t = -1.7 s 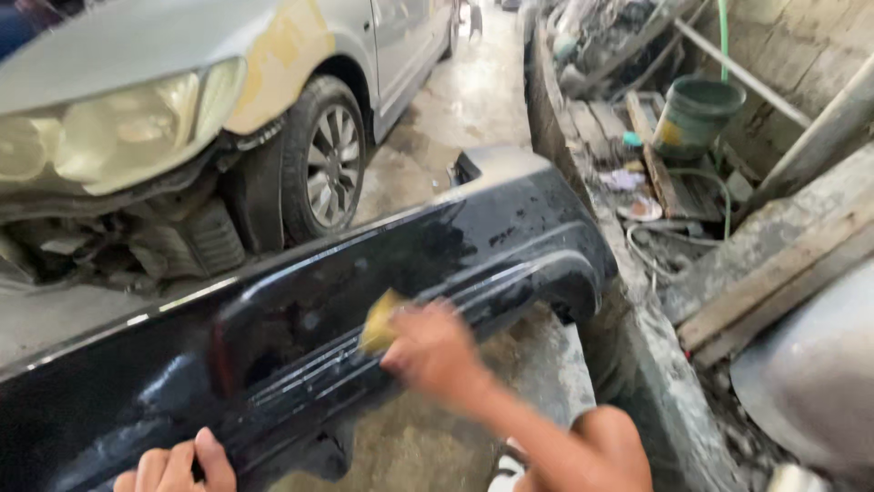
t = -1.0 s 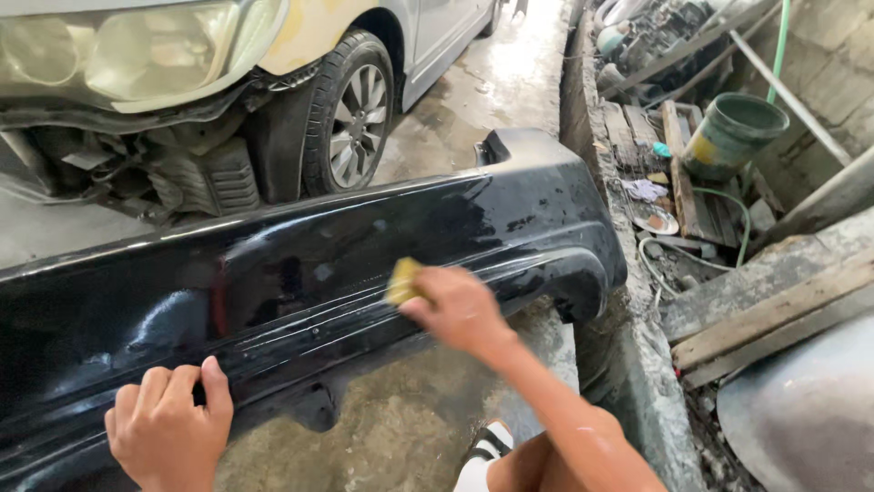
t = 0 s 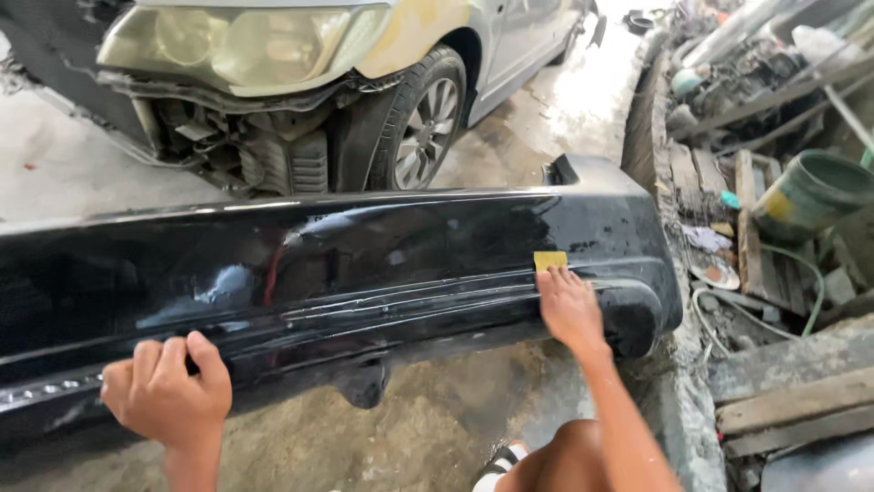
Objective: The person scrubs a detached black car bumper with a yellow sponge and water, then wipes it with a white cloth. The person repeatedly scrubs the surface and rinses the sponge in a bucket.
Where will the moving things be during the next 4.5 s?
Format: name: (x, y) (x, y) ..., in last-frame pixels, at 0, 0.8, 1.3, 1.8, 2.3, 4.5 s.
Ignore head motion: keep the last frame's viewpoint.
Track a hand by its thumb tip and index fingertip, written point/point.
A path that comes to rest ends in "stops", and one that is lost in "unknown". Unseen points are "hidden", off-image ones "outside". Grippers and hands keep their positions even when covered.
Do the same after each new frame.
yellow and black sandpaper sheet: (552, 265) (577, 218) (554, 202) (421, 237) (510, 262) (474, 303)
left hand: (188, 344)/(187, 366) (181, 354)/(180, 375) (160, 370)/(167, 383) (152, 361)/(166, 358) (144, 387)/(159, 381) (132, 379)/(149, 374)
right hand: (524, 273)/(540, 264) (545, 213)/(571, 197) (530, 238)/(545, 204) (428, 310)/(442, 250) (492, 288)/(504, 283) (447, 316)/(453, 301)

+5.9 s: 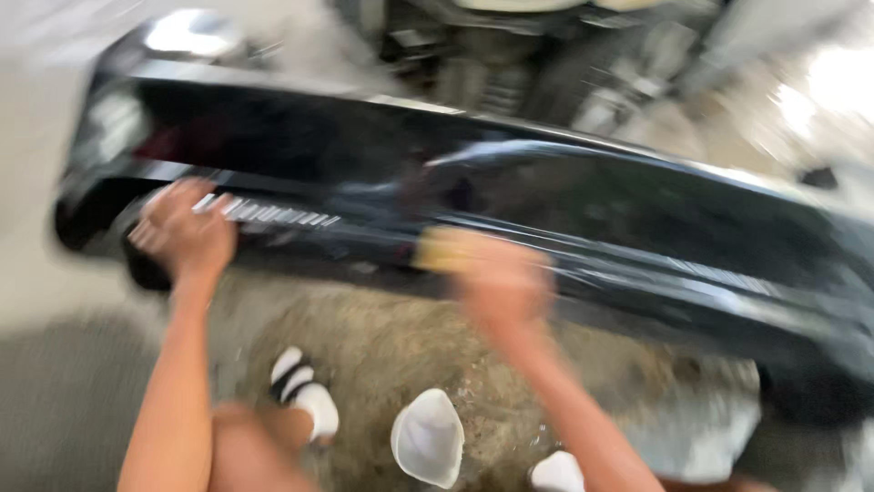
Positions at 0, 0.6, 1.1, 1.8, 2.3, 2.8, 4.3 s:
yellow and black sandpaper sheet: (448, 250) (311, 219) (611, 273) (494, 358) (440, 396) (380, 240) (412, 204)
left hand: (224, 198)/(213, 186) (190, 191)/(212, 185) (183, 212)/(211, 197) (110, 217)/(106, 199) (281, 234)/(289, 230) (376, 245)/(376, 234) (421, 218)/(409, 211)
right hand: (472, 282)/(467, 255) (274, 241)/(273, 218) (586, 284)/(581, 266) (409, 443)/(409, 437) (429, 377)/(423, 385) (409, 253)/(408, 224) (691, 241)/(702, 228)

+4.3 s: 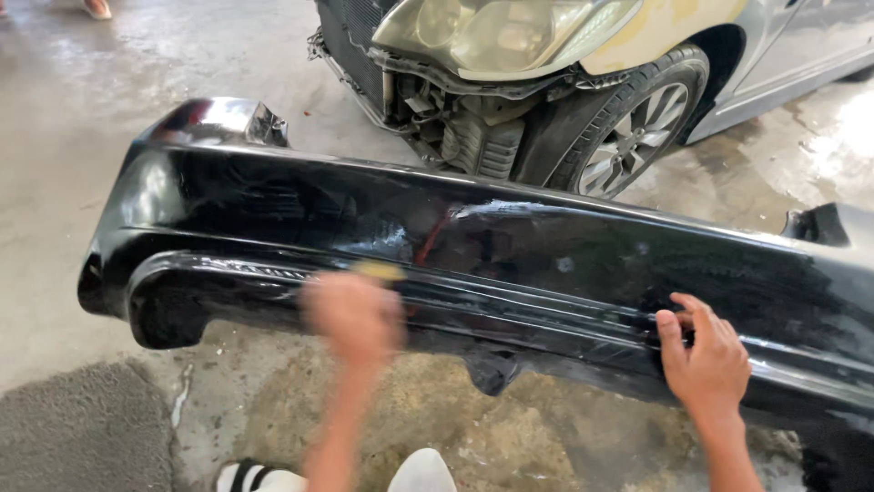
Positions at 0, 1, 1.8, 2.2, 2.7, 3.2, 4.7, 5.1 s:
yellow and black sandpaper sheet: (371, 276) (555, 321) (535, 313) (416, 293) (517, 313) (342, 264) (553, 250) (278, 205)
left hand: (379, 290)/(369, 283) (597, 380)/(558, 317) (575, 334)/(553, 318) (436, 318)/(429, 314) (547, 327)/(545, 327) (353, 281)/(343, 271) (557, 305)/(562, 255) (303, 240)/(300, 201)
right hand: (664, 312)/(677, 298) (666, 314)/(675, 305) (675, 320)/(670, 312) (675, 324)/(667, 312) (662, 322)/(660, 309) (667, 325)/(662, 306) (693, 332)/(701, 304) (743, 340)/(772, 318)

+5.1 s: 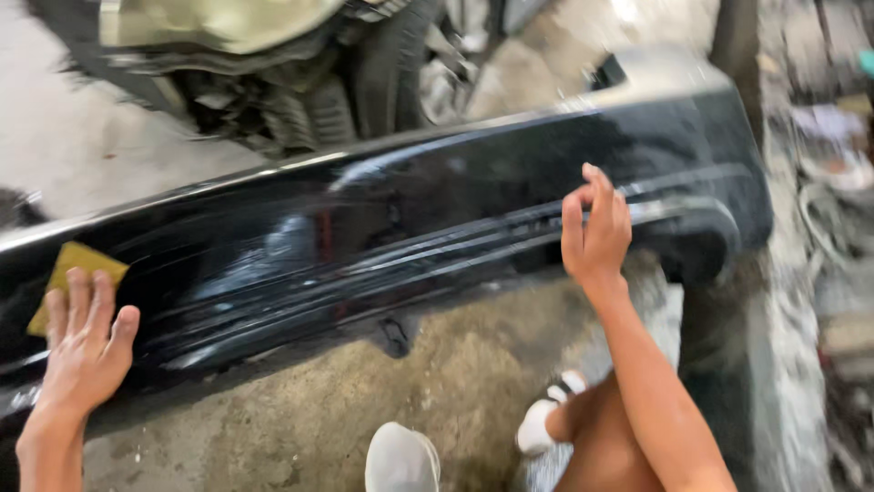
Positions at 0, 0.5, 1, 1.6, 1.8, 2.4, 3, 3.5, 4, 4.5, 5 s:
yellow and black sandpaper sheet: (78, 287) (520, 110) (551, 121) (245, 172) (208, 180) (431, 125) (198, 191) (432, 160) (259, 209) (600, 137) (350, 231)
left hand: (134, 308)/(107, 269) (536, 138)/(537, 116) (554, 113)/(558, 97) (259, 160)/(258, 156) (198, 161)/(200, 174) (445, 127)/(443, 132) (206, 196)/(208, 190) (449, 185)/(465, 171) (261, 247)/(245, 193) (601, 175)/(621, 138) (374, 273)/(386, 218)
right hand: (567, 201)/(580, 173) (575, 192)/(581, 177) (578, 193)/(582, 182) (572, 192)/(580, 183) (572, 188)/(581, 183) (578, 179)/(588, 180) (583, 186)/(587, 195) (578, 184)/(583, 192) (568, 200)/(568, 202) (588, 206)/(575, 202) (654, 202)/(632, 202)

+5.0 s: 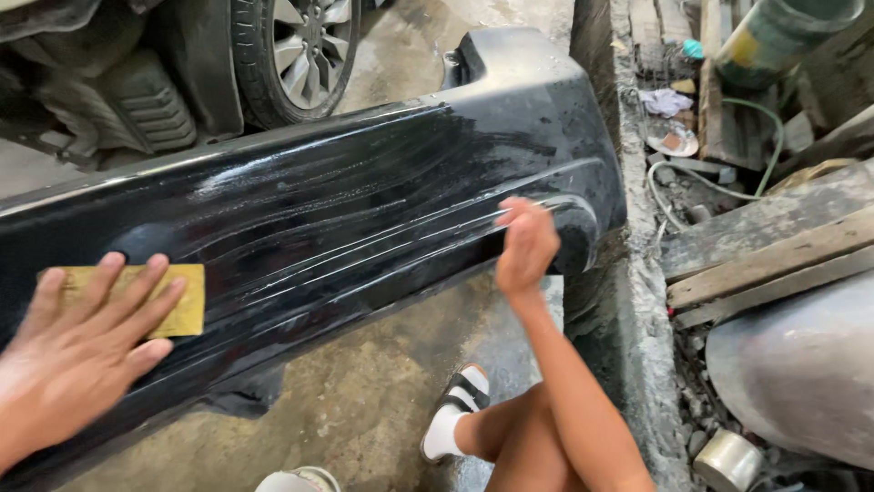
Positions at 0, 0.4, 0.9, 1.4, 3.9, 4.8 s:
yellow and black sandpaper sheet: (130, 299) (452, 204) (267, 294) (97, 357) (266, 316) (436, 246)
left hand: (180, 348)/(190, 271) (478, 256)/(473, 211) (271, 351)/(264, 293) (204, 369)/(132, 371) (305, 365)/(270, 346) (459, 309)/(454, 257)
right hand: (517, 219)/(499, 216) (534, 197)/(522, 191) (529, 199)/(523, 192) (517, 201)/(513, 201) unknown

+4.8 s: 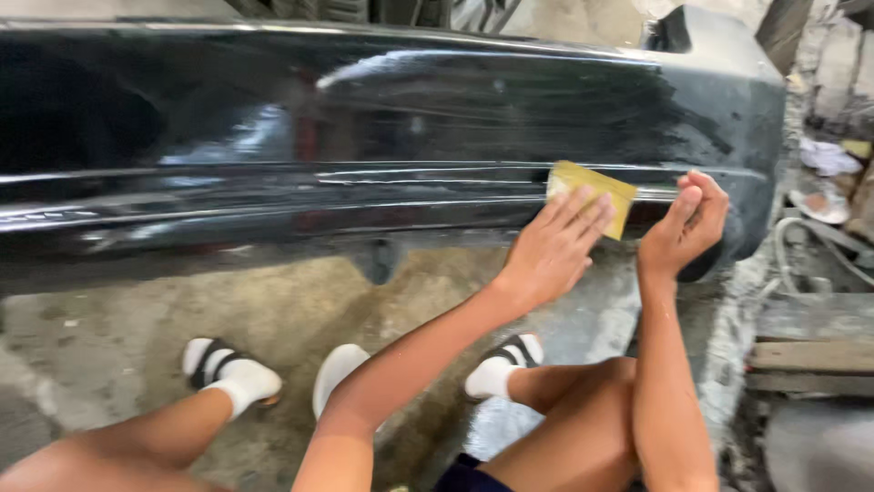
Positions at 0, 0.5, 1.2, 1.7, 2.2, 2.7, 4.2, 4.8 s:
yellow and black sandpaper sheet: (590, 198) (536, 186) (612, 179) (690, 173) (544, 173) (529, 166) (293, 155) (377, 17)
left hand: (586, 264)/(605, 214) (394, 217)/(396, 189) (239, 226)/(231, 214) (251, 222)/(246, 200) (270, 214)/(266, 195) (264, 217)/(246, 199) (239, 216)/(241, 191) (262, 199)/(257, 185)
right hand: (680, 187)/(670, 177) (540, 185)/(555, 157) (599, 175)/(625, 143) (677, 178)/(679, 162) (533, 214)/(540, 188) (505, 204)/(516, 178) (273, 236)/(287, 154) (359, 131)/(372, 71)

